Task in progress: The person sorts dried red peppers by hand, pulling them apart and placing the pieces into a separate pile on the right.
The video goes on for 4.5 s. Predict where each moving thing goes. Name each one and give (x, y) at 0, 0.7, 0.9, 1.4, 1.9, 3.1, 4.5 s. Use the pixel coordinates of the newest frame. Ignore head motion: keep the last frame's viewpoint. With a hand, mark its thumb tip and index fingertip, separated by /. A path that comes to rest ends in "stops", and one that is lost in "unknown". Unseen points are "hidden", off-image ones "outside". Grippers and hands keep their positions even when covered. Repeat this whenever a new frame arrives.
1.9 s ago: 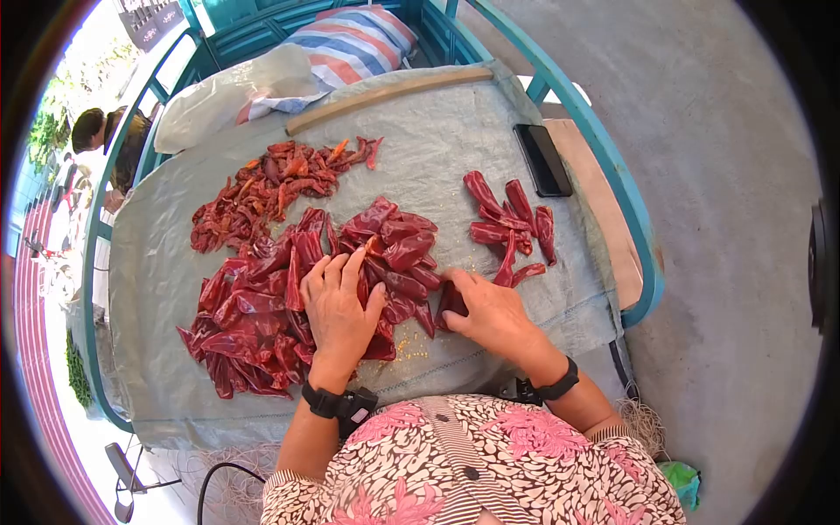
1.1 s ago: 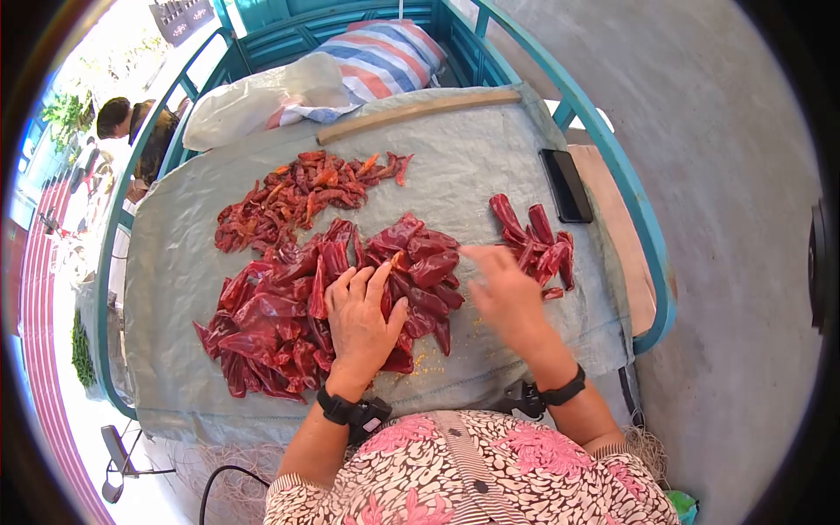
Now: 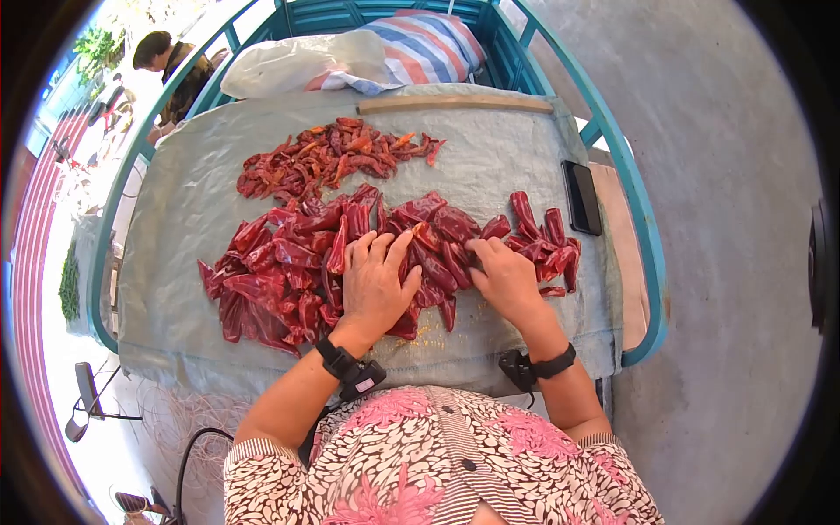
short red dried pepper: (493, 230) (512, 205) (509, 208) (501, 216) (493, 225) (493, 225) hidden
plump red dried pepper: (455, 223) (455, 223) (455, 223) (476, 222) (521, 207) hidden hidden
yellow-tipped red pepper: hidden hidden hidden hidden (447, 261) (440, 267) (499, 259)
right hand: (475, 271)/(473, 244) (515, 227)/(500, 207) (479, 227)/(473, 203) (483, 232)/(486, 205) (514, 212)/(523, 202) (455, 288)/(455, 257) (515, 270)/(520, 261)

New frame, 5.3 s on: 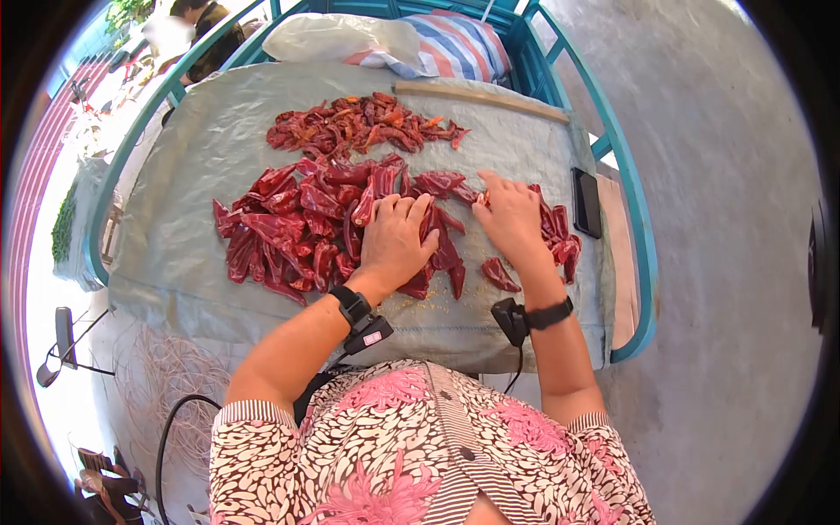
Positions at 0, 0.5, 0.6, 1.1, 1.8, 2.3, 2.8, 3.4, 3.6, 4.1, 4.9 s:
wrinkled red dried pepper: (440, 182) (445, 182) (460, 177) (493, 198) (493, 198) (493, 198) (493, 198) hidden hidden hidden hidden
dark red dried pepper: hidden hidden hidden hidden (445, 247) (442, 241) (489, 228) hidden hidden hidden hidden
curved red dried pepper: hidden hidden hidden hidden hidden hidden (434, 250) (462, 245) (500, 258) hidden hidden
long red dried pepper: hidden hidden hidden hidden hidden hidden hidden hidden (441, 248) (487, 244) (517, 231)
small pointed red pepper: (457, 281) (457, 281) (457, 281) (457, 281) (457, 281) (457, 281) (457, 281) (457, 281) (457, 281) (457, 281) (479, 257)
left hand: (433, 235)/(427, 197) (433, 233)/(427, 196) (433, 234)/(427, 197) (434, 234)/(426, 196) (428, 232)/(427, 196) (426, 224)/(426, 196) (424, 223)/(414, 202) (441, 235)/(448, 227) (433, 250)/(426, 237) (447, 261)/(442, 248) (469, 270)/(474, 258)
right hand: (482, 203)/(481, 174) (470, 198)/(464, 181) (472, 197)/(472, 178) (518, 214)/(522, 204) (463, 224)/(461, 204) (437, 261)/(449, 223) (484, 248)/(502, 217) (484, 256)/(483, 233) (523, 256)/(523, 237) (504, 249)/(518, 220) (482, 265)/(485, 241)

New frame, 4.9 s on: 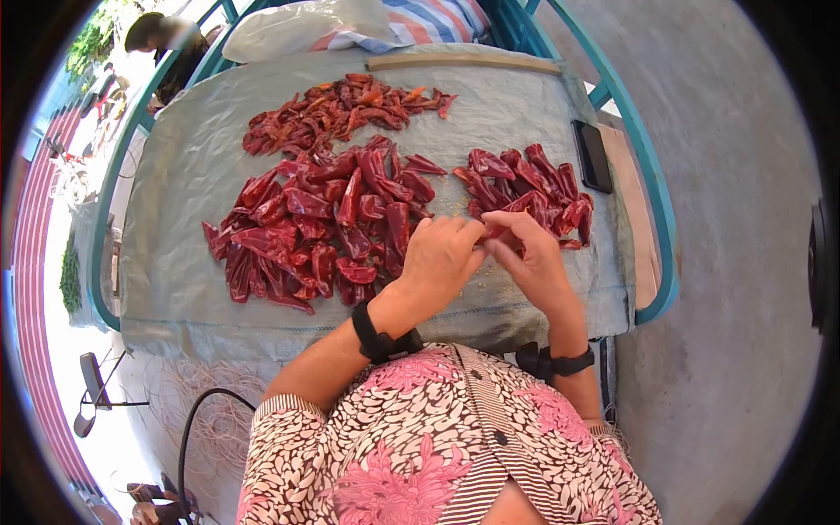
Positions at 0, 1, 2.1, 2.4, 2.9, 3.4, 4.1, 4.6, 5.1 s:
red dried pepper with stem: hidden hidden (454, 253) (455, 251) (459, 231) (465, 198) hidden hidden hidden
tapered red dried pepper: hidden hidden hidden hidden hidden (398, 171) (401, 169) (438, 172) (431, 178)
smooth pointed red pepper: hidden hidden hidden hidden hidden hidden (351, 196) (362, 206) (397, 214)
left hand: (476, 251)/(480, 237) (420, 187)/(427, 180) (439, 247)/(440, 239) (442, 247)/(442, 239) (440, 238)/(435, 225) (410, 234)/(397, 201) (361, 212)/(338, 175) (369, 220)/(353, 185) (399, 231)/(381, 191)
right hand: (489, 245)/(490, 219) (506, 221)/(508, 195) (466, 247)/(461, 233) (469, 249)/(468, 238) (456, 235)/(455, 209) (452, 207)/(446, 175) (413, 204)/(403, 178) (470, 187)/(461, 173) (475, 154)/(472, 143)

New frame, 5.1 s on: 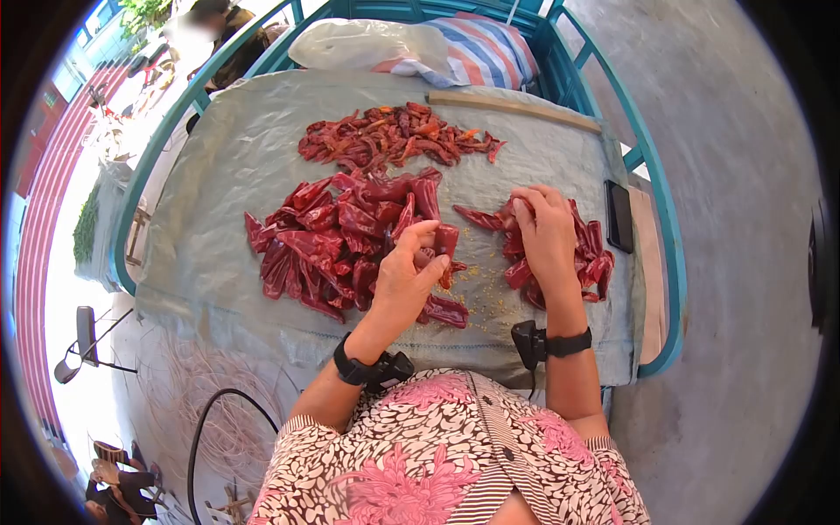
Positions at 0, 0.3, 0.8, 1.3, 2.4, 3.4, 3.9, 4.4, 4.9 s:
smooth pointed red pepper: (445, 245) (464, 258) (488, 260) hidden hidden hidden hidden hidden hidden
slim red dried pepper: hidden hidden (449, 267) (471, 269) (480, 271) hidden hidden hidden hidden
flat dark red pepper: (446, 311) (446, 311) (446, 311) (446, 311) (446, 311) (472, 297) (483, 300) hidden hidden
left hand: (444, 261)/(433, 222) (454, 263)/(452, 228) (429, 268)/(436, 253) (457, 270)/(461, 249) (459, 282)/(458, 275) (447, 301)/(451, 285) (403, 322)/(408, 294) (416, 310)/(420, 303) (444, 294)/(455, 271)
right hand: (522, 202)/(519, 192) (474, 239)/(464, 224) (530, 236)/(528, 222) (488, 279)/(485, 254) (496, 288)/(499, 275) (497, 310)/(496, 283) (518, 279)/(524, 246) (500, 297)/(501, 272) (523, 288)/(513, 257)

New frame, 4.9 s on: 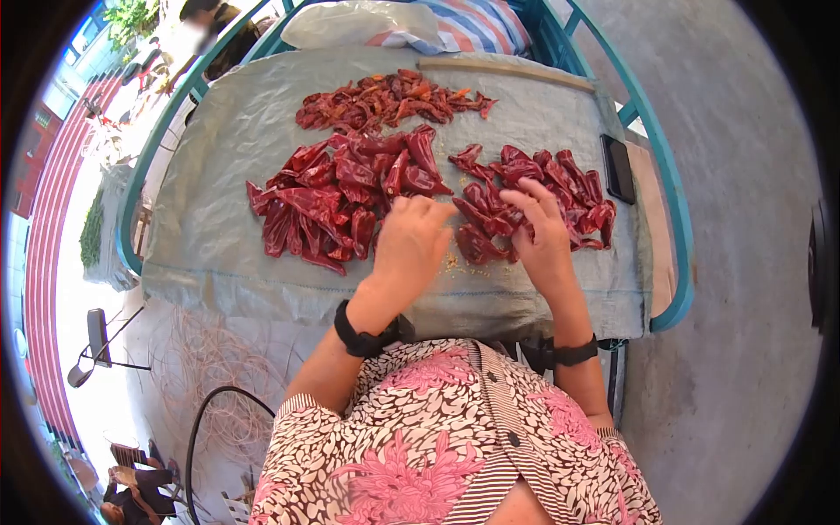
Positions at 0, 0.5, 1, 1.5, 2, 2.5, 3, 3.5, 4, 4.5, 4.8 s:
broad red dried pepper: (425, 182) (436, 178) (486, 237) (469, 198) (476, 183) hidden hidden hidden hidden hidden hidden
narrow glossy red pepper: hidden hidden (402, 171) (402, 171) (403, 166) (453, 206) (454, 180) hidden hidden hidden hidden
dark red dried pepper: hidden hidden hidden hidden hidden (411, 170) (429, 174) (448, 179) (468, 184) (478, 215) hidden
left hand: (442, 236)/(451, 212) (426, 186)/(437, 171) (471, 253)/(489, 235) (454, 214)/(453, 179) (412, 203)/(407, 181) (453, 226)/(451, 199) (431, 204)/(428, 172) (425, 185)/(429, 178) (462, 186)/(463, 173) (472, 254)/(461, 227) (469, 248)/(454, 209)
right hand: (521, 227)/(508, 194) (510, 233)/(509, 199) (501, 222)/(491, 187) (471, 219)/(468, 194) (484, 189)/(489, 180) (473, 201)/(456, 169) (498, 185)/(493, 173) (491, 200)/(484, 190) (479, 189)/(482, 157) (516, 167)/(525, 142) (479, 167)/(476, 131)

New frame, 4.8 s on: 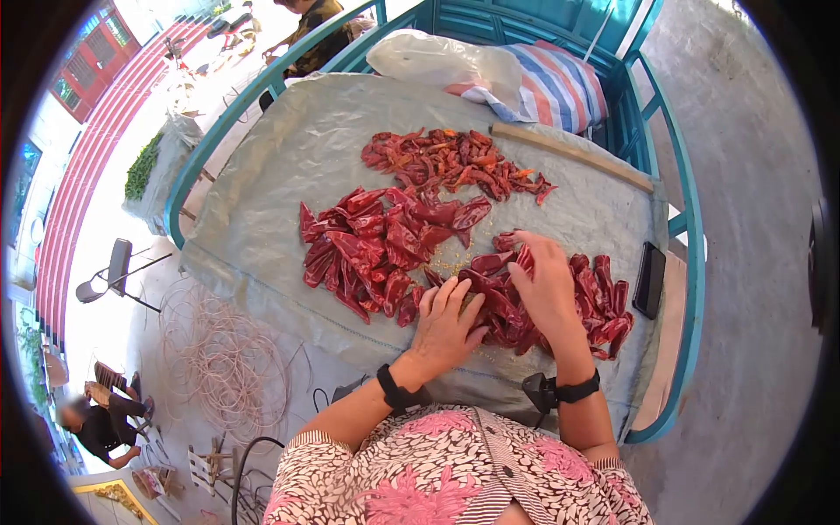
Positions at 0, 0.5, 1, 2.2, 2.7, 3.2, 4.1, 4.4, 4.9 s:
glossy oval red pepper: (471, 213) (471, 213) (461, 219) (469, 296) (504, 297) hidden hidden hidden hidden
large flat maroon pepper: hidden hidden hidden hidden (408, 256) (467, 283) (468, 274) (498, 258) hidden
short tapered red pepper: hidden hidden hidden (459, 252) (459, 252) (459, 252) (459, 252) (459, 255) (473, 275)
left hand: (484, 332)/(482, 295) (486, 334)/(484, 299) (429, 302)/(433, 293) (407, 249)/(420, 227) (396, 257)/(391, 243) (438, 266)/(444, 254) (451, 271)/(451, 261) (444, 284)/(452, 268) (443, 278)/(448, 276)
right hand: (515, 267)/(523, 233) (479, 261)/(479, 227) (464, 238)/(468, 215) (493, 293)/(489, 281) (531, 292)/(542, 282) (487, 299)/(496, 284) (467, 282)/(476, 264) (514, 271)/(527, 254) (470, 281)/(482, 256)

